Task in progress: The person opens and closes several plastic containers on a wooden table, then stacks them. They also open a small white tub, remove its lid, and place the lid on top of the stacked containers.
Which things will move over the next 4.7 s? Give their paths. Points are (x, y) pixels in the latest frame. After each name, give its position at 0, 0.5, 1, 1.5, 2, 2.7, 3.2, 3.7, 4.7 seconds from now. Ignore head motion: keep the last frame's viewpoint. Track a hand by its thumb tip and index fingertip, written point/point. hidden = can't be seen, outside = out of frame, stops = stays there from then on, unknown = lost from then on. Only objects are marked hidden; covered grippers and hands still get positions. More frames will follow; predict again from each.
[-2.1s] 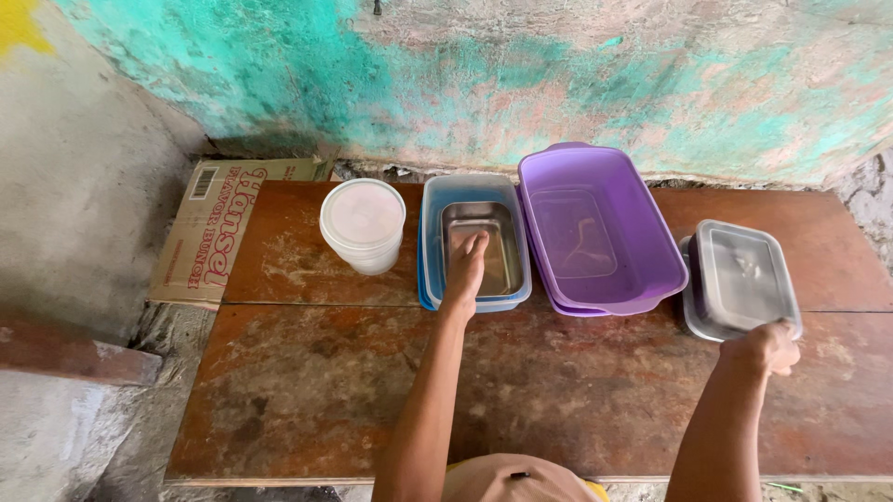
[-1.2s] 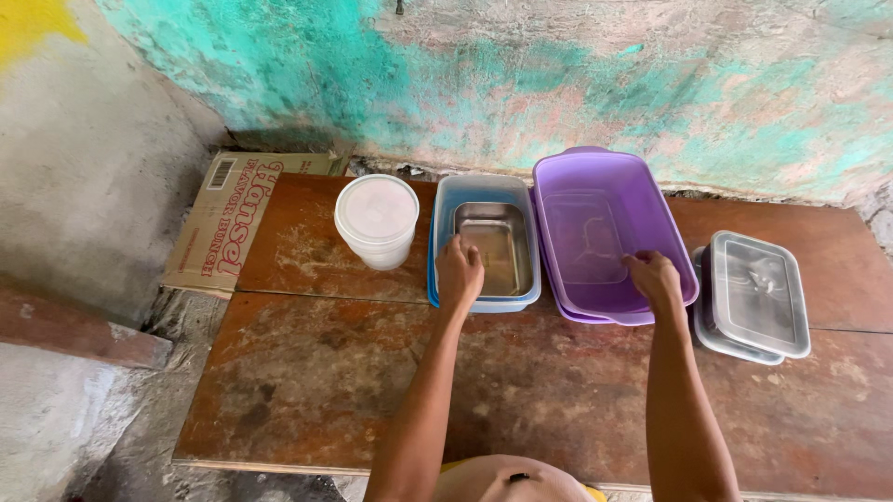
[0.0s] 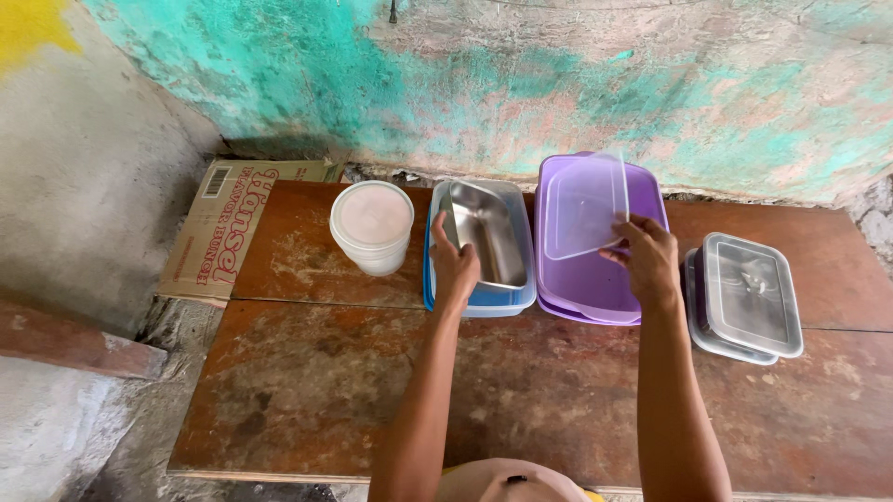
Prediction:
rectangular steel container: (486, 236) (513, 212) (534, 205) (536, 210) (538, 206) (532, 197) (517, 196) (537, 210) (531, 252)
clear rectangular lid: (586, 205) (522, 201) (534, 201) (536, 206) (537, 201) (531, 193) (517, 193) (537, 208) (531, 249)
left hand: (467, 253)/(438, 215) (510, 230)/(472, 211) (507, 226)/(494, 197) (492, 216)/(493, 206) (497, 218)/(487, 203) (525, 249)/(498, 212) (510, 240)/(492, 218) (517, 252)/(504, 225) (483, 221)/(483, 226)
right hand: (619, 223)/(615, 220) (521, 243)/(528, 219) (573, 210)/(593, 195) (553, 231)/(572, 218) (557, 225)/(577, 216) (556, 216)/(569, 210) (557, 229)/(557, 221) (581, 222)/(568, 224) (577, 215)/(570, 234)

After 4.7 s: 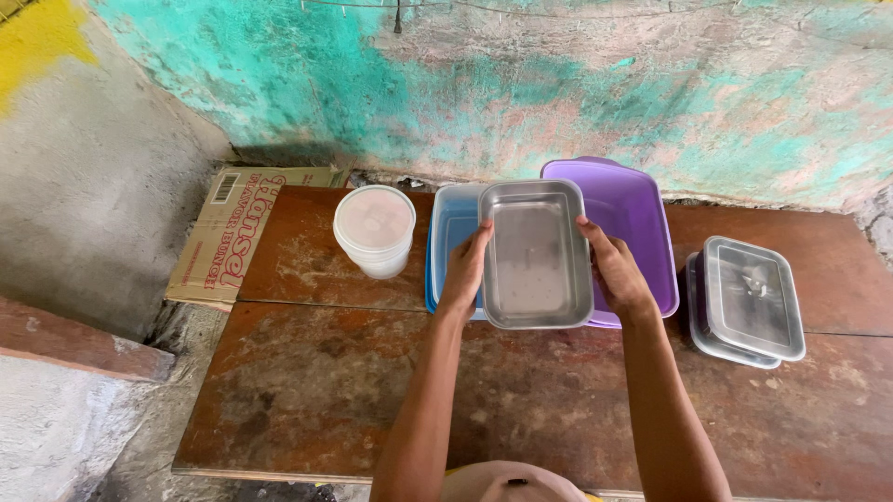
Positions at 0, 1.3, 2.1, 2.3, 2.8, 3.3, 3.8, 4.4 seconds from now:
rectangular steel container: (536, 255) (550, 272) (546, 285) (537, 263) (531, 257) (542, 234) (542, 219) (755, 242)
clear rectangular lid: (536, 252) (551, 269) (547, 284) (537, 261) (532, 255) (542, 231) (542, 216) (757, 235)
left hand: (488, 225)/(488, 230) (511, 234)/(518, 250) (518, 218)/(510, 253) (486, 210)/(500, 234) (478, 211)/(486, 228) (504, 219)/(498, 258) (492, 225)/(509, 242) (496, 232)/(502, 237)
right hand: (581, 219)/(575, 239) (585, 220)/(582, 225) (577, 228)/(573, 235) (580, 236)/(581, 229) (572, 243)/(576, 236) (588, 228)/(584, 239) (596, 242)/(585, 246) (814, 279)/(792, 283)

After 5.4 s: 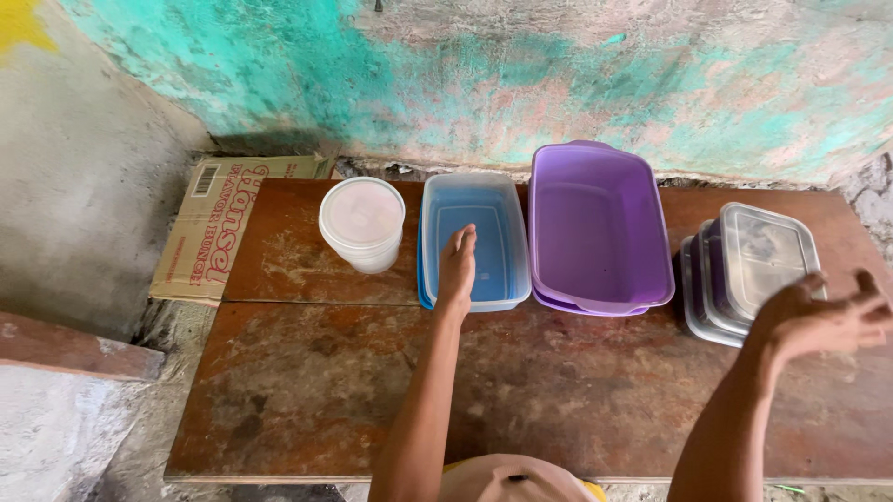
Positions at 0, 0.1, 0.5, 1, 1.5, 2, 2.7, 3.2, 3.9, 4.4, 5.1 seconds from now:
purple plastic tub: (599, 227) (599, 227) (603, 226) (602, 227) (579, 195) (510, 171) (535, 191) (580, 213) (606, 238) (619, 251) (619, 251)
purple lid with knob: (565, 308) (565, 308) (565, 308) (565, 308) (565, 308) (591, 252) (617, 232) (714, 143) (682, 166) (630, 201) (590, 230)
left hand: (472, 229)/(475, 225) (476, 228)/(475, 226) (517, 252)/(514, 249) (506, 250)/(507, 262) (516, 215)/(501, 205) (466, 209)/(439, 190) (487, 226)/(465, 203) (539, 230)/(512, 207) (576, 265)/(548, 248) (585, 232)/(567, 205) (582, 242)/(556, 214)
right hand: (830, 291)/(855, 275) (778, 253)/(785, 239) (655, 258)/(677, 249) (668, 268)/(677, 240) (654, 229)/(663, 203) (613, 274)/(655, 269) (649, 270)/(645, 261) (751, 220)/(775, 189) (731, 244)/(728, 195) (658, 249)/(637, 220) (619, 216)/(622, 209)

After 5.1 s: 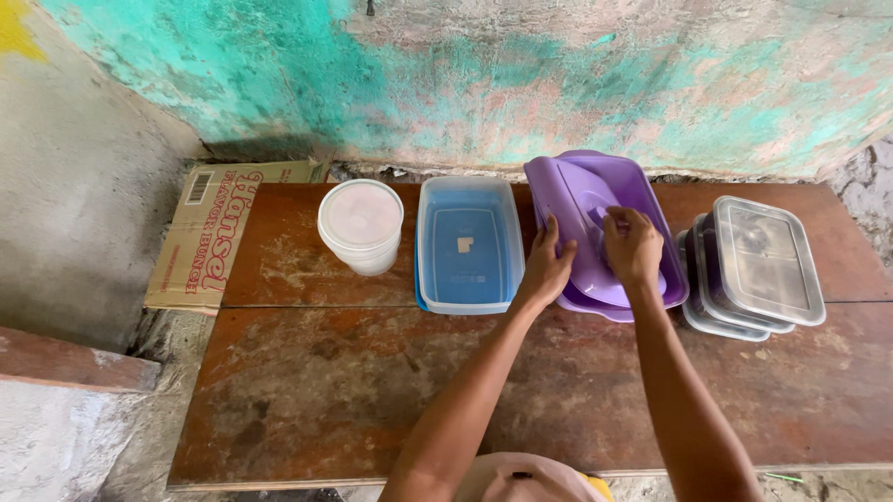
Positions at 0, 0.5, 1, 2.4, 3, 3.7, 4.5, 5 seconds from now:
purple lid with knob: (582, 229) (593, 228) (607, 231) (608, 224) (612, 228) stops
translucent rectangular plastic tub: (472, 244) (472, 244) (472, 244) (472, 244) (472, 244) (472, 244) (466, 242) (469, 189)
left hand: (574, 241)/(548, 215) (564, 238)/(548, 221) (572, 267)/(547, 242) (593, 272)/(544, 237) (596, 280)/(549, 247) (518, 230)/(496, 213) (425, 262)/(410, 247) (420, 218)/(411, 194)
right hand: (610, 215)/(612, 208) (599, 210)/(610, 201) (602, 220)/(616, 204) (605, 215)/(616, 202) (605, 219)/(615, 208) (597, 215)/(598, 208) (516, 271)/(515, 231) (551, 225)/(549, 217)

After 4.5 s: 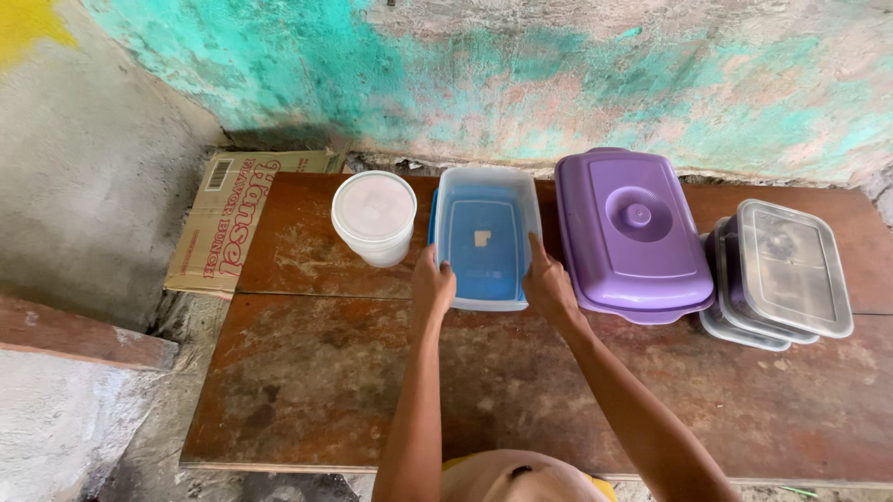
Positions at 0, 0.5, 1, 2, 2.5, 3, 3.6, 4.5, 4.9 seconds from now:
translucent rectangular plastic tub: (487, 237) (494, 184) (485, 178) (500, 194) (502, 238) (499, 307) stops
blue rectangular lid: (480, 247) (480, 247) (487, 256) (617, 134) (560, 164) (507, 222) (499, 237) stops
left hand: (445, 255)/(430, 240) (443, 211)/(435, 187) (435, 208)/(422, 184) (455, 217)/(441, 196) (457, 260)/(451, 247) (443, 250)/(452, 244) (451, 241)/(452, 234) (454, 237)/(452, 234) (452, 236)/(463, 258)
right hand: (536, 269)/(537, 228) (574, 224)/(573, 216) (523, 286)/(540, 272) (644, 183)/(659, 166) (586, 207)/(591, 181) (477, 256)/(473, 235) (466, 286)/(477, 251) (534, 249)/(552, 230) (535, 251)/(550, 233)

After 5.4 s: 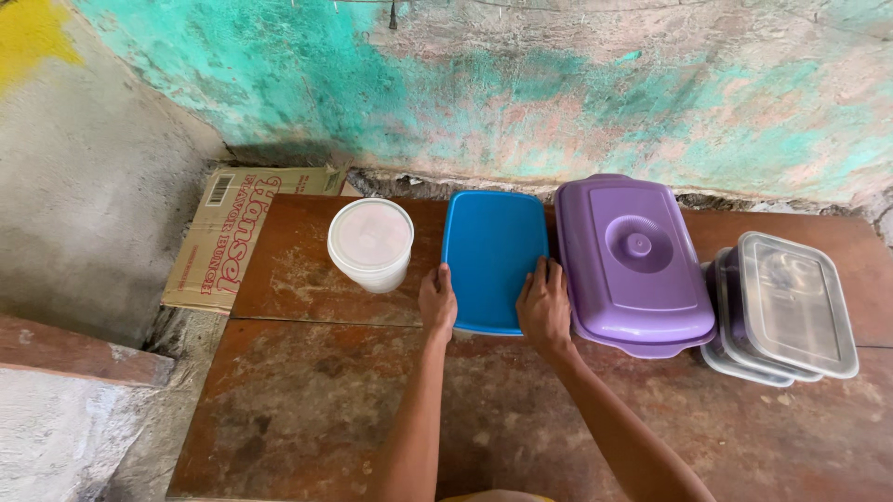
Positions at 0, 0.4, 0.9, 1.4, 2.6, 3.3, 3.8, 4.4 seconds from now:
left hand: (444, 260)/(442, 265) (448, 263)/(450, 274) (443, 268)/(444, 271) (443, 267)/(444, 278) (448, 242)/(453, 267) (447, 244)/(449, 252) (446, 247)/(449, 251) (438, 218)/(433, 219)
right hand: (531, 272)/(544, 256) (522, 274)/(549, 250) (515, 253)/(539, 230) (519, 241)/(536, 227) (510, 224)/(516, 193) (490, 229)/(490, 190) (458, 244)/(444, 201) (459, 231)/(450, 209)

